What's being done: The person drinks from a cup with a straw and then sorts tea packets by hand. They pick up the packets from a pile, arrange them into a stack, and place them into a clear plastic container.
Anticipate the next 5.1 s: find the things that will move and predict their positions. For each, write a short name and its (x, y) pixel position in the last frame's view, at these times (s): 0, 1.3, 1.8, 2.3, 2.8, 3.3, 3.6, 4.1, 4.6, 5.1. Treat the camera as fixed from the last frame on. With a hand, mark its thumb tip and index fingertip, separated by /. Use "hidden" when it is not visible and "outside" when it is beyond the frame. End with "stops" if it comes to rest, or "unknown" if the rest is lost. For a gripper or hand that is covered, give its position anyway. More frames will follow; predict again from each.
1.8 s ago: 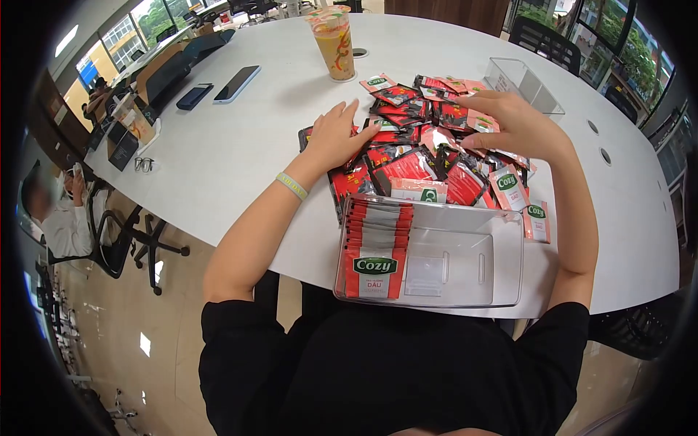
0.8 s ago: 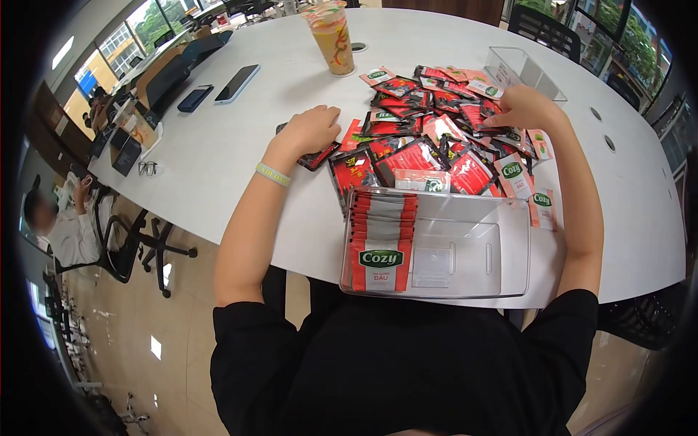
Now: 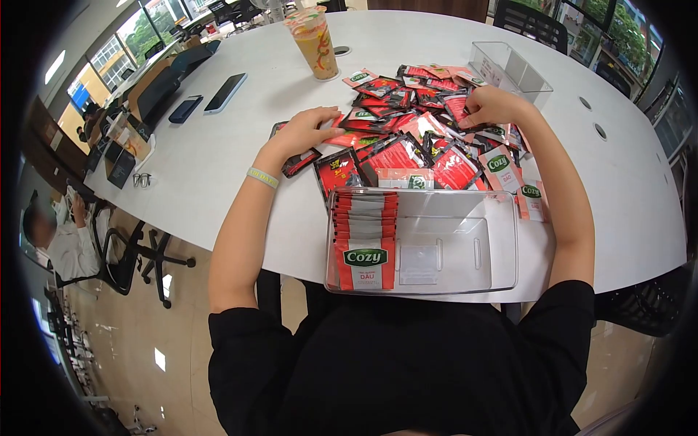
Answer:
stack of red Cozy tea packets: (342, 137) (317, 84) (328, 96) (322, 93) (322, 95) (322, 93) (322, 95) (321, 95) (340, 92) (327, 99)
left hand: (343, 136)/(339, 116) (317, 98)/(325, 91) (331, 86)/(334, 89) (317, 84)/(316, 87) (308, 82)/(321, 85) (303, 82)/(326, 86) (304, 85)/(324, 86) (307, 85)/(325, 84) (317, 82)/(343, 80) (336, 100)/(341, 97)
right hand: (462, 128)/(484, 120) (385, 128)/(385, 115) (366, 138)/(374, 129) (360, 138)/(362, 121) (374, 140)/(372, 125) (386, 150)/(371, 125) (377, 142)/(373, 128) (361, 101)/(361, 101) (369, 88)/(367, 88) (363, 135)/(361, 112)

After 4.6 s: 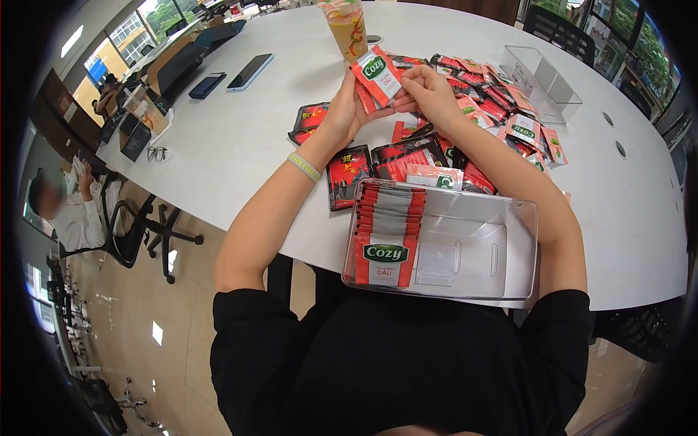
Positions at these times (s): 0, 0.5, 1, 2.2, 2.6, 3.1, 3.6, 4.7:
stack of red Cozy tea packets: (375, 81) (360, 87) (353, 87) (361, 94) (384, 102) (368, 95) (362, 89) (362, 96)
left hand: (353, 68)/(379, 69) (370, 88)/(375, 85) (362, 85)/(370, 78) (359, 69)/(380, 79) (397, 115)/(396, 107) (375, 89)/(383, 88) (366, 82)/(379, 88) (349, 66)/(373, 71)
right hand: (405, 79)/(402, 80) (396, 126)/(394, 103) (402, 138)/(398, 116) (400, 86)/(408, 88) (394, 104)/(410, 90) (432, 137)/(422, 127) (430, 120)/(429, 117) (409, 101)/(412, 88)

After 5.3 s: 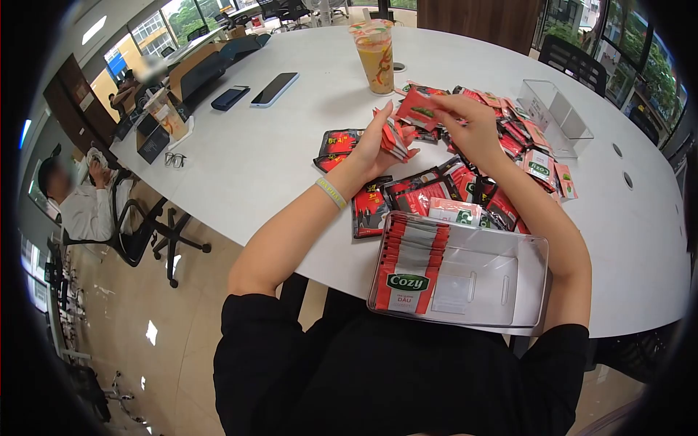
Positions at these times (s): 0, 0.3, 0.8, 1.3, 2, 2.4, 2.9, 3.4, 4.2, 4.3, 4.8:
stack of red Cozy tea packets: (393, 136) (399, 136) (410, 142) (414, 146) (413, 144) (406, 141) (401, 136) (407, 147) (417, 144) (432, 152) (419, 141)
left hand: (383, 103)/(405, 115) (394, 102)/(417, 116) (424, 128)/(416, 116) (433, 139)/(429, 121) (430, 136)/(428, 121) (410, 116)/(421, 117) (413, 122)/(415, 117) (428, 144)/(419, 119) (426, 119)/(442, 124) (440, 131)/(455, 138) (427, 130)/(445, 129)
right hand: (440, 116)/(430, 102) (413, 159)/(416, 144) (451, 126)/(457, 122) (465, 153)/(455, 144) (459, 134)/(462, 129) (458, 115)/(454, 117) (448, 158)/(438, 136) (456, 165)/(464, 156) (444, 113)/(452, 113) (436, 116)/(444, 116) (427, 158)/(414, 93)

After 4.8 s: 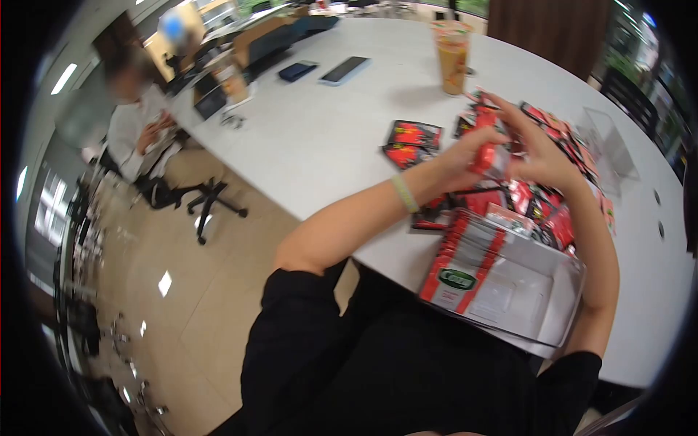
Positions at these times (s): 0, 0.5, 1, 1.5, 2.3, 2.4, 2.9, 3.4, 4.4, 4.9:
stack of red Cozy tea packets: (491, 147) (490, 137) (507, 151) (546, 215) (480, 295) (477, 296) (473, 297) (450, 305) (464, 315) (460, 314)
left hand: (500, 139)/(515, 141) (507, 136)/(518, 133) (511, 158)/(528, 144) (531, 256)/(530, 104) (448, 273)/(514, 210) (439, 277)/(502, 207) (433, 283)/(449, 205) (438, 275)/(462, 211) (464, 320)/(475, 306) (453, 321)/(446, 309)
right hand: (497, 165)/(493, 101) (501, 171)/(500, 85) (516, 170)/(505, 106) (537, 240)/(539, 199) (492, 312)/(493, 281) (487, 313)/(485, 281) (507, 321)/(510, 298) (492, 319)/(500, 312) (497, 338)/(498, 328) (511, 311)/(520, 307)

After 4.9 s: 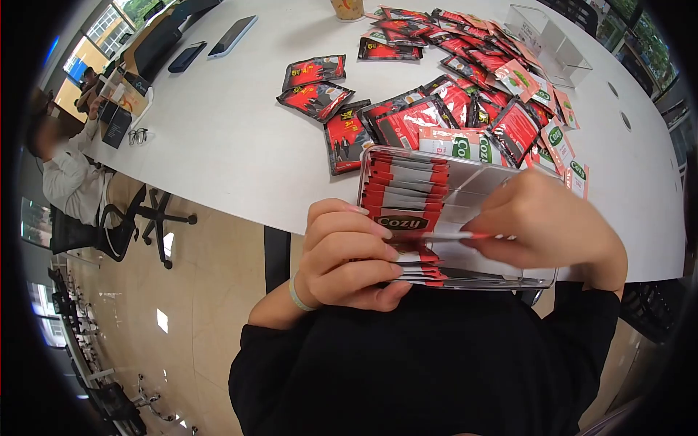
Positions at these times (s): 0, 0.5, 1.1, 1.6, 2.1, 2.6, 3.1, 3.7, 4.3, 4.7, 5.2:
stack of red Cozy tea packets: (414, 269) (405, 262) (406, 255) (405, 252) (413, 242) (403, 237) (401, 236) (405, 237) (403, 236) (407, 235) (407, 229)
clear plastic container: (458, 220) (459, 214) (465, 209) (467, 209) (475, 208) stops
left hand: (411, 280)/(393, 270) (417, 278)/(406, 228) (437, 278)/(375, 190) (436, 273)/(395, 197) (384, 240)/(393, 174) (392, 269)/(380, 158) (399, 257)/(383, 163) (394, 263)/(381, 161) (389, 248)/(378, 158) (418, 250)/(416, 204) (412, 254)/(409, 210)
right hand: (483, 246)/(494, 238) (450, 233)/(465, 225) (453, 239)/(461, 228) (449, 240)/(456, 230) (476, 257)/(466, 250) (472, 225)/(454, 214) (470, 213)/(464, 191) (480, 238)/(465, 219) (480, 258)/(444, 258) (468, 254)/(451, 240) (463, 234)/(458, 219)

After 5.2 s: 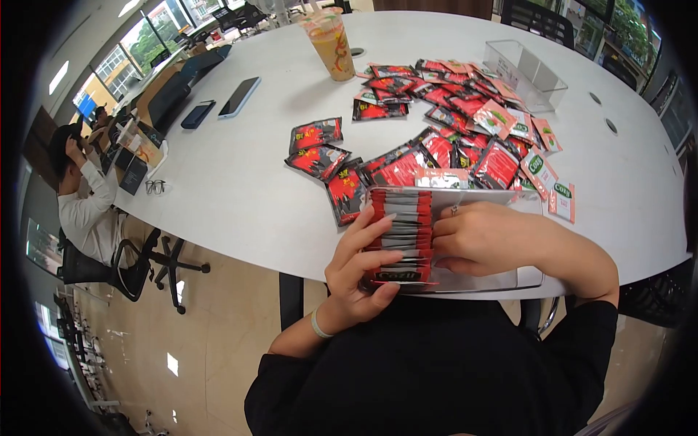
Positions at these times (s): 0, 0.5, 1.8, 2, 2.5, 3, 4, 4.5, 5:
left hand: (402, 286)/(398, 252) (405, 311)/(370, 200) (395, 114)/(379, 73) (398, 123)/(389, 82) (385, 102)/(346, 69) (372, 99)/(372, 104) (361, 87)/(366, 101) (357, 87)/(365, 98) (349, 87)/(363, 101)
right hand: (449, 267)/(444, 255) (444, 256)/(446, 245) (436, 89)/(438, 86) (435, 94)/(435, 90) (397, 75)/(382, 77) (435, 62)/(439, 44) (439, 82)/(444, 80) (430, 91)/(440, 77) (434, 76)/(432, 64)

